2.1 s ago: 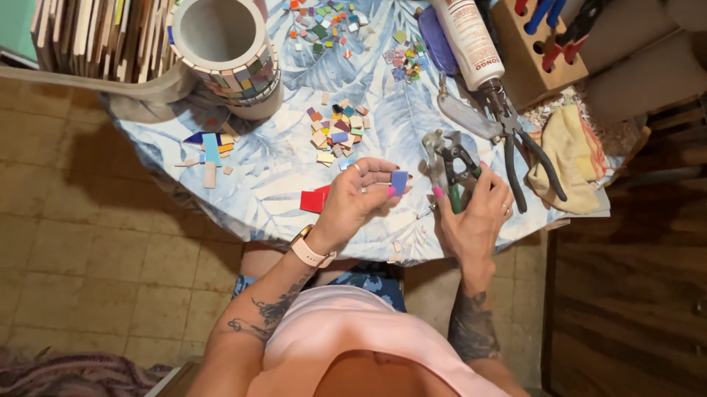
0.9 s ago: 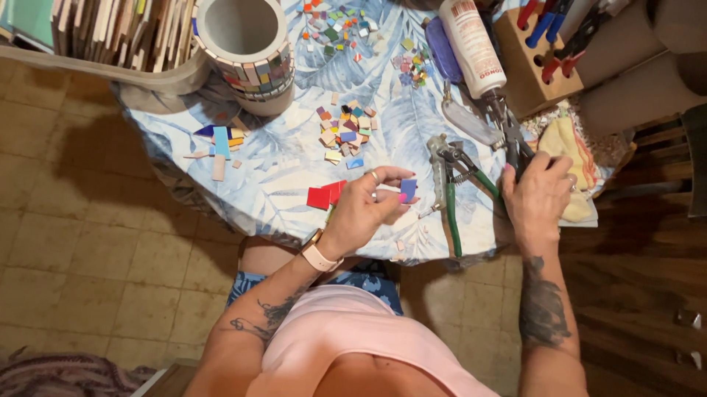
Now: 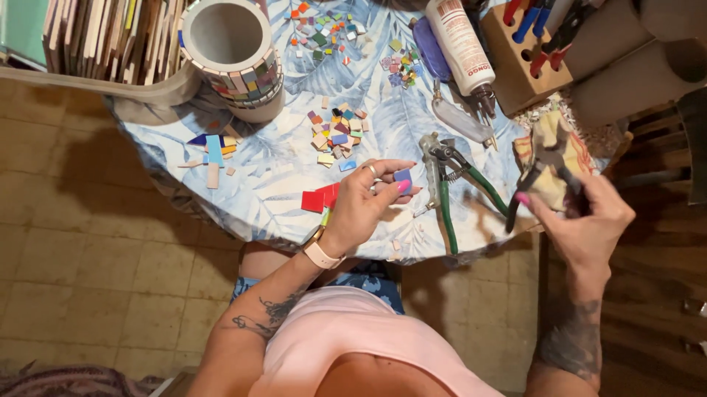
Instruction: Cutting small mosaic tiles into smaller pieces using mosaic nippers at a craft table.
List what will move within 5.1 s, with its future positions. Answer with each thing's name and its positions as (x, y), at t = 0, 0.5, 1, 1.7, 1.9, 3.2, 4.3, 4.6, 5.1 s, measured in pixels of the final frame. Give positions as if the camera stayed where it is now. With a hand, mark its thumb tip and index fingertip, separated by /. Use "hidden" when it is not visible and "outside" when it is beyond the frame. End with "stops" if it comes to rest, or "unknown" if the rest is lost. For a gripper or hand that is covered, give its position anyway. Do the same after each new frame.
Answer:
black-handled pliers: (547, 174) (468, 225) (452, 219) (441, 226) (438, 225) (445, 227) (446, 228) (446, 230) (552, 168)
blue mosaic tile: (403, 181) (404, 186) (397, 188) (397, 194) (395, 194) hidden hidden hidden (382, 179)
left hand: (404, 181)/(412, 166) (397, 180)/(398, 172) (387, 180)/(389, 173) (392, 186)/(392, 182) (390, 186)/(389, 182) (402, 196)/(387, 207) (398, 202)/(386, 216) (397, 197)/(380, 215) (372, 165)/(367, 194)
right hand: (521, 194)/(559, 169) (479, 257)/(474, 207) (479, 241)/(475, 249) (460, 244)/(468, 256) (455, 247)/(463, 256) (461, 257)/(475, 250) (460, 251)/(462, 248) (461, 268)/(480, 260) (544, 192)/(546, 197)

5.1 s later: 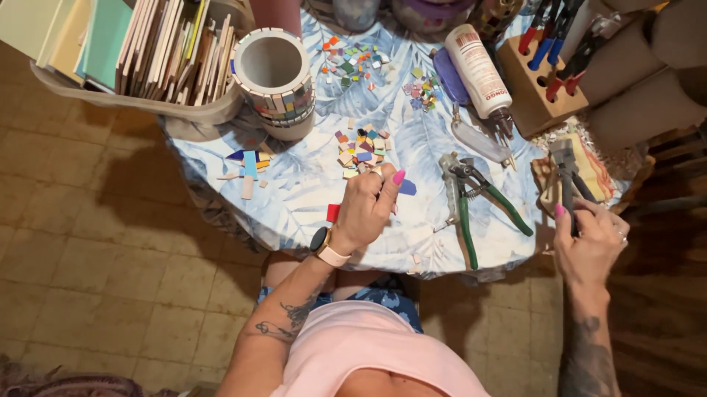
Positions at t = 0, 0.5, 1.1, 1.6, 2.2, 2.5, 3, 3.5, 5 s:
green-handled mosaic nippers: (474, 196) (474, 196) (474, 196) (474, 196) (539, 192) (543, 186) (506, 208) (492, 220) (490, 226)
blue mosaic tile: (407, 187) (430, 222) (413, 228) (410, 214) (416, 213) (425, 210) (421, 197) (445, 207) (449, 214)
left hand: (398, 174)/(392, 202) (427, 206)/(417, 226) (408, 213)/(399, 230) (401, 208)/(397, 221) (409, 206)/(403, 222) (420, 205)/(416, 212) (424, 196)/(423, 189) (439, 201)/(431, 194) (449, 207)/(443, 200)
right hand: (564, 208)/(567, 214) (434, 218)/(425, 213) (424, 215)/(421, 219) (507, 187)/(517, 191) (531, 217)/(531, 223) (515, 220)/(520, 217) (498, 220)/(493, 206) (510, 243)/(496, 215) (507, 250)/(511, 240)

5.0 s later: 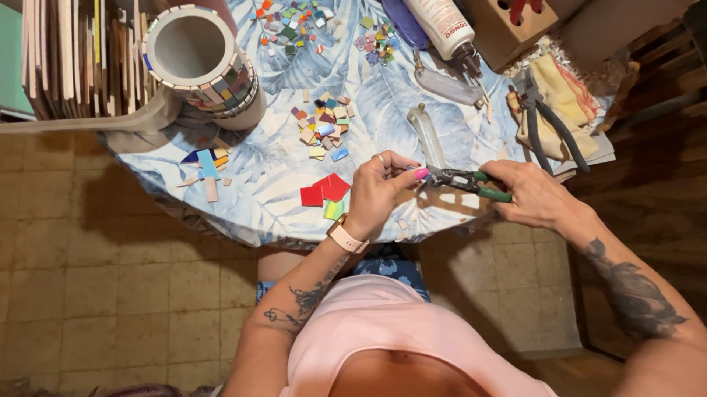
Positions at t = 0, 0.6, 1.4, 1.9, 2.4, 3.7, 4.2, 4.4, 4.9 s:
right hand: (493, 199)/(496, 188) (496, 198)/(481, 172) (496, 198)/(483, 183) (492, 202)/(474, 174) (495, 205)/(482, 186) (492, 206)/(481, 187) (496, 202)/(479, 178) (495, 201)/(478, 172) (493, 204)/(474, 170)

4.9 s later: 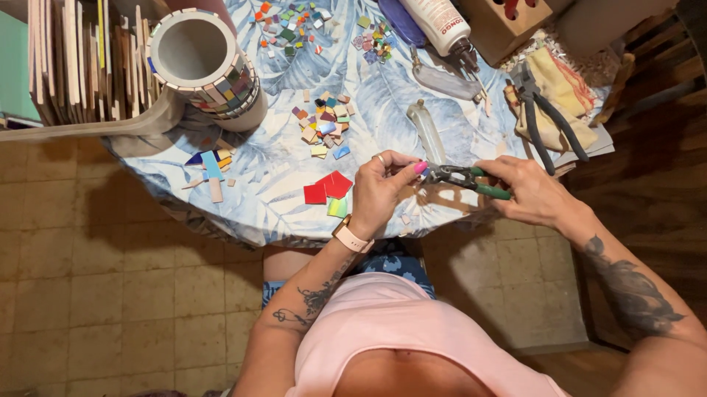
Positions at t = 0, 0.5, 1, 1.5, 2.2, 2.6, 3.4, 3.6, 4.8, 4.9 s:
green-handled mosaic nippers: (466, 179) (465, 179) (468, 180) (471, 180) (476, 167) (458, 173) (453, 173) (453, 173) (474, 168) (483, 160)
blue mosaic tile: (425, 172) (423, 174) (426, 176) (429, 175) (419, 170) (403, 169) (405, 174) (406, 175) (408, 168) (422, 169)
left hand: (422, 165)/(418, 159) (420, 167)/(415, 162) (422, 167)/(418, 163) (423, 166)/(421, 162) (408, 165)/(410, 159) (393, 164)/(395, 158) (400, 172)/(402, 165) (400, 173)/(402, 165) (394, 158)/(418, 153) (418, 166)/(425, 152)
right hand: (495, 197)/(475, 164) (494, 199)/(476, 172) (493, 200)/(479, 178) (499, 197)/(482, 178) (491, 189)/(478, 157) (482, 196)/(465, 161) (481, 193)/(459, 165) (481, 193)/(464, 171) (489, 193)/(477, 168) (496, 191)/(486, 161)

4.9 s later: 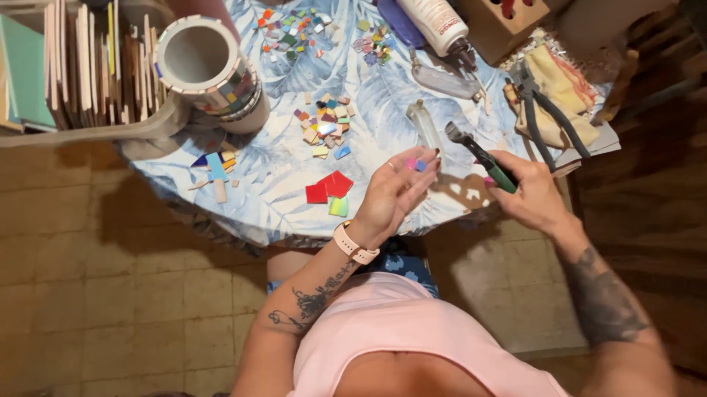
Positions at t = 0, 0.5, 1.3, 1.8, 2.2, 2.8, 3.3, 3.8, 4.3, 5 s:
green-handled mosaic nippers: (481, 157) (537, 163) (482, 167) (448, 177) (472, 178) (464, 186) (461, 185) (458, 183) (458, 184) (459, 190)
blue mosaic tile: (419, 167) hidden hidden (423, 184) (410, 177) (419, 183) (419, 179) (418, 177) (420, 176) (423, 180)
small blue tile piece: (422, 162) (453, 145) (499, 119) stops
left hand: (414, 164)/(422, 149) (475, 149)/(475, 141) (439, 172)/(441, 148) (420, 174)/(423, 188) (406, 169)/(406, 186) (414, 173)/(407, 189) (416, 170)/(408, 186) (415, 168)/(408, 181) (417, 168)/(410, 181) (422, 171)/(414, 186)
right hand: (494, 187)/(483, 158) (515, 186)/(517, 169) (438, 181)/(457, 159) (421, 191)/(439, 164) (483, 200)/(470, 170) (483, 208)/(470, 176) (489, 206)/(474, 185) (479, 203)/(468, 183) (476, 209)/(468, 186) (486, 213)/(474, 199)

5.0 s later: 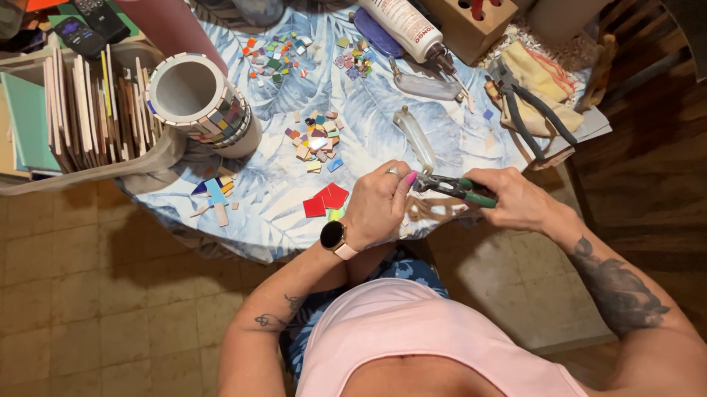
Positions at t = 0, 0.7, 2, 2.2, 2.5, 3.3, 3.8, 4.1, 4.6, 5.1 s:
green-handled mosaic nippers: (454, 189) (460, 178) (436, 170) (438, 178) (438, 187) (438, 186) (454, 190) stops
blue mosaic tile: (415, 182) (410, 183) (396, 190) (404, 198) (404, 202) (414, 192) (409, 185) (407, 188) stops
left hand: (413, 173)/(408, 188) (406, 176)/(406, 192) (393, 191)/(401, 183) (398, 197)/(402, 204) (404, 205)/(401, 213) (407, 192)/(412, 209) (403, 177)/(400, 199) (403, 180)/(397, 202) (396, 179)/(399, 204) (399, 184)/(397, 201)
right hand: (482, 208)/(470, 196) (471, 202)/(461, 184) (406, 192)/(410, 172) (406, 200)/(410, 177) (404, 211)/(406, 186) (409, 201)/(416, 176) (480, 212)/(461, 186) (481, 215)/(457, 183) (480, 212)/(473, 202) (479, 209)/(480, 200)

